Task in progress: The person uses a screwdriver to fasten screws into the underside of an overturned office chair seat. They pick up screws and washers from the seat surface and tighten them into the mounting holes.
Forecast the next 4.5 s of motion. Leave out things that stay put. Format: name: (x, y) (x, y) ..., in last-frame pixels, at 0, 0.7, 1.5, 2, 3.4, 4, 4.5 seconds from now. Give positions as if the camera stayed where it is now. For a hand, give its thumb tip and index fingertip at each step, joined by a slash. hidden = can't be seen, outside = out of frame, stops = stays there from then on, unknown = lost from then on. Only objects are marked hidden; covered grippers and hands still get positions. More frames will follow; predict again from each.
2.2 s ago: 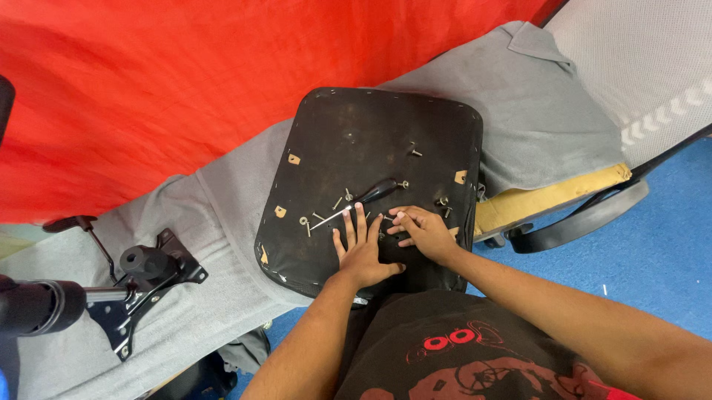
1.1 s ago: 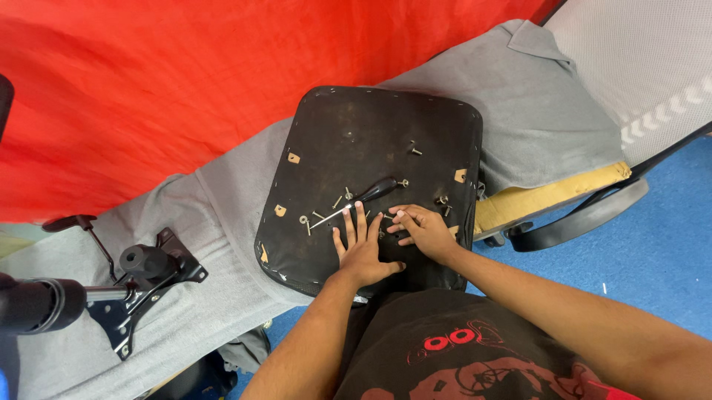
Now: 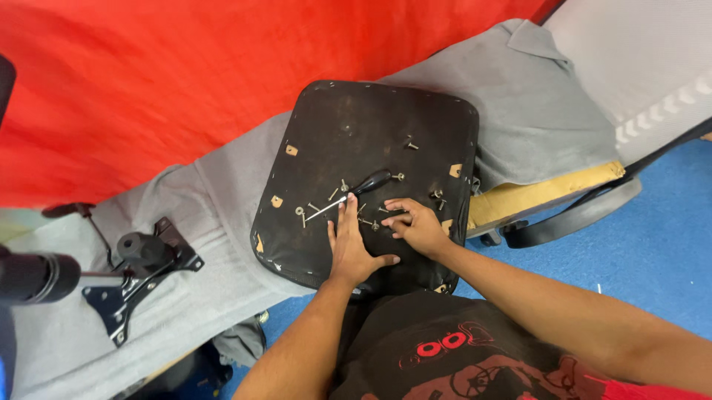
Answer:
long metal screw: (304, 220) (304, 220) hidden hidden (309, 206) (317, 205) (324, 204)
left hand: (398, 261)/(349, 197) (371, 244)/(352, 207) (341, 201)/(331, 197) (349, 205)/(336, 197) (325, 205)/(326, 198) (334, 205)/(337, 203) (337, 207)/(337, 202)
right hand: (391, 220)/(385, 205) (410, 229)/(426, 189) (417, 219)/(437, 185) (419, 224)/(429, 202) (330, 212)/(330, 199) (329, 207)/(333, 204) (335, 201)/(338, 197)

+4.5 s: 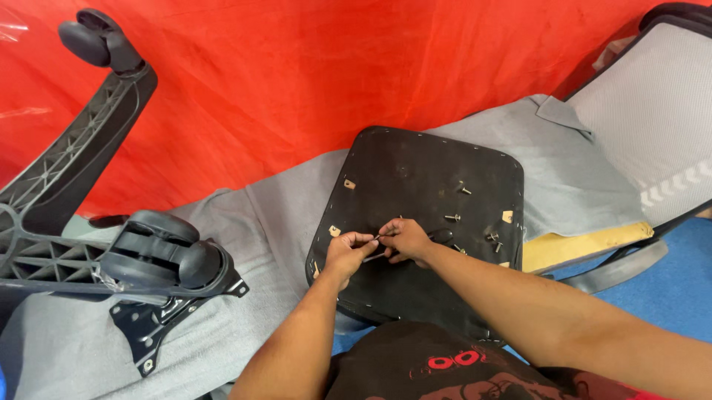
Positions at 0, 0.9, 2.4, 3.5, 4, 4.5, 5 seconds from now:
right hand: (378, 237)/(378, 234) (377, 241)/(374, 234) (380, 236)/(377, 239) (428, 268)/(434, 257) (438, 248)/(444, 243) (482, 235)/(481, 228) (467, 229)/(473, 235)

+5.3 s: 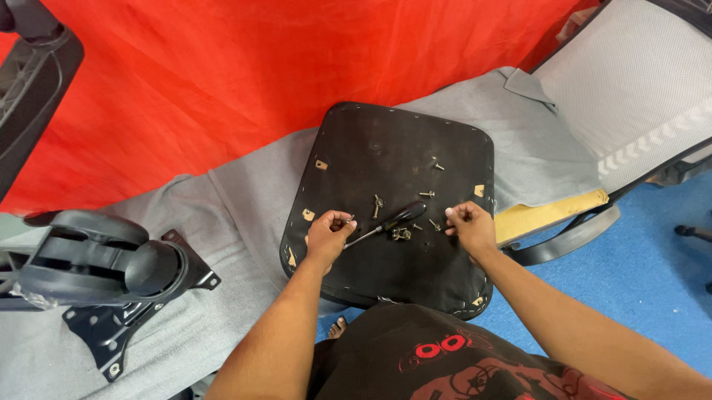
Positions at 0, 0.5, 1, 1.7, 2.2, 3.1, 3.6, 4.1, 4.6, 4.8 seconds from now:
long metal screw: (352, 219) (351, 221) (350, 220) (350, 220) (352, 220) (355, 218) (357, 219) (348, 223) (324, 223) (312, 237)
metal screw with washer: (427, 194) (427, 194) (427, 194) (427, 194) (427, 202) (442, 212) (456, 226) (426, 233) (424, 221) (418, 233)
small bunch of screws: (458, 216) (455, 219) (447, 212) (436, 227) (436, 227) (436, 227) (436, 227) hidden hidden hidden
left hand: (355, 224)/(352, 220) (354, 226)/(351, 221) (354, 227)/(352, 223) (355, 226)/(351, 224) (357, 231)/(353, 229) (355, 223)/(355, 220) (360, 227)/(358, 225) (341, 220)/(341, 222) (300, 224)/(305, 225) (284, 240)/(291, 237)
right hand: (442, 206)/(445, 211) (456, 192)/(447, 209) (447, 203)/(441, 201) (434, 214)/(435, 210) (428, 206)/(426, 199) (440, 206)/(441, 205) (461, 215)/(459, 215) (427, 227)/(424, 228) (415, 237)/(413, 238) (416, 232)/(413, 235)

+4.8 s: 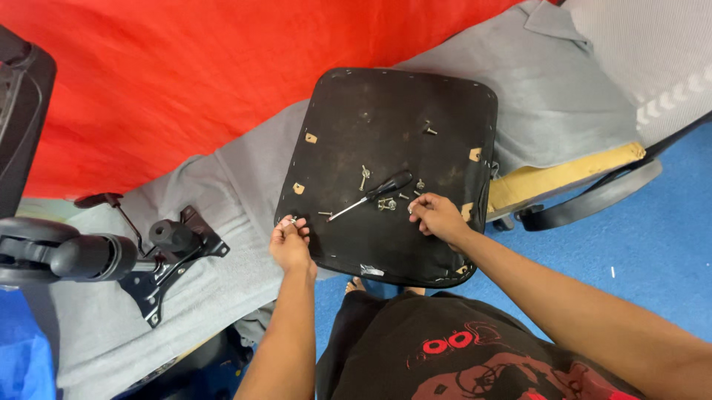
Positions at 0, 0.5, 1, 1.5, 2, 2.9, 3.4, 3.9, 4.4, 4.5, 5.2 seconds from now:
black office chair seat: (390, 173) (390, 173) (390, 173) (384, 187) (377, 187) (370, 180) (350, 188) stops
long metal screw: (291, 221) (300, 233) (310, 246) stops
metal screw with washer: (412, 207) (403, 214) (429, 218) (425, 220) (429, 212) (434, 183) (412, 175) (409, 177) (402, 213) (387, 220) (332, 254)
left hand: (287, 221)/(293, 217) (292, 228)/(300, 228) (311, 226)/(294, 215) (297, 226)/(277, 220) (281, 237)/(266, 233) (275, 246)/(258, 244) (278, 283)/(263, 285) (309, 239)/(290, 233) (310, 227)/(312, 223) (285, 230)/(289, 228) (271, 258)/(273, 247)
right hand: (410, 205)/(409, 208) (402, 209)/(401, 214) (428, 213)/(431, 216) (434, 214)/(434, 218) (435, 202)/(430, 211) (440, 176)/(439, 181) (413, 166)/(412, 172) (411, 168)/(406, 173) (406, 214)/(403, 213) (393, 222)/(389, 221) (338, 253)/(336, 254)

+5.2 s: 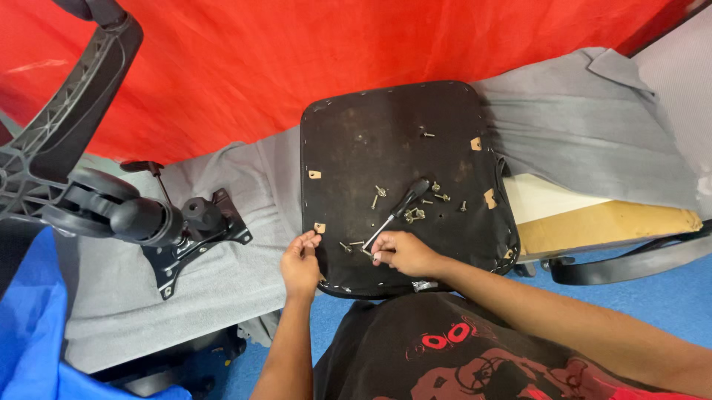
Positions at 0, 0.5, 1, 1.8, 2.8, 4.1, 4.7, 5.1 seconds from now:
metal screw with washer: (367, 252) (347, 266) (340, 261) (329, 272) (332, 280) hidden hidden hidden
left hand: (310, 242)/(313, 232) (317, 259)/(312, 248) (330, 277)/(327, 269) (331, 276)/(328, 265) (322, 280)/(325, 271) (336, 291)/(337, 285) (338, 290)/(337, 285) (332, 292)/(336, 288)
right hand: (373, 254)/(371, 254) (353, 270)/(353, 268) (344, 268)/(347, 266) (337, 277)/(338, 275) (335, 281)/(340, 283) (335, 285)/(342, 285) (334, 286)/(341, 288) (333, 287)/(339, 293)

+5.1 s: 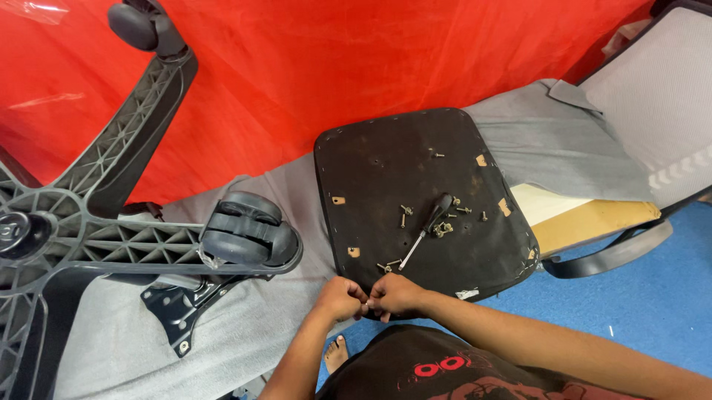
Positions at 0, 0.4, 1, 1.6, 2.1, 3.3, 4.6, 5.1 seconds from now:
left hand: (362, 310)/(365, 305) (364, 307)/(367, 303) (367, 304)/(370, 303) (370, 297)/(368, 298) (372, 300)/(367, 304) (371, 298)/(374, 302) (367, 297)/(366, 304) (364, 300)/(361, 297)

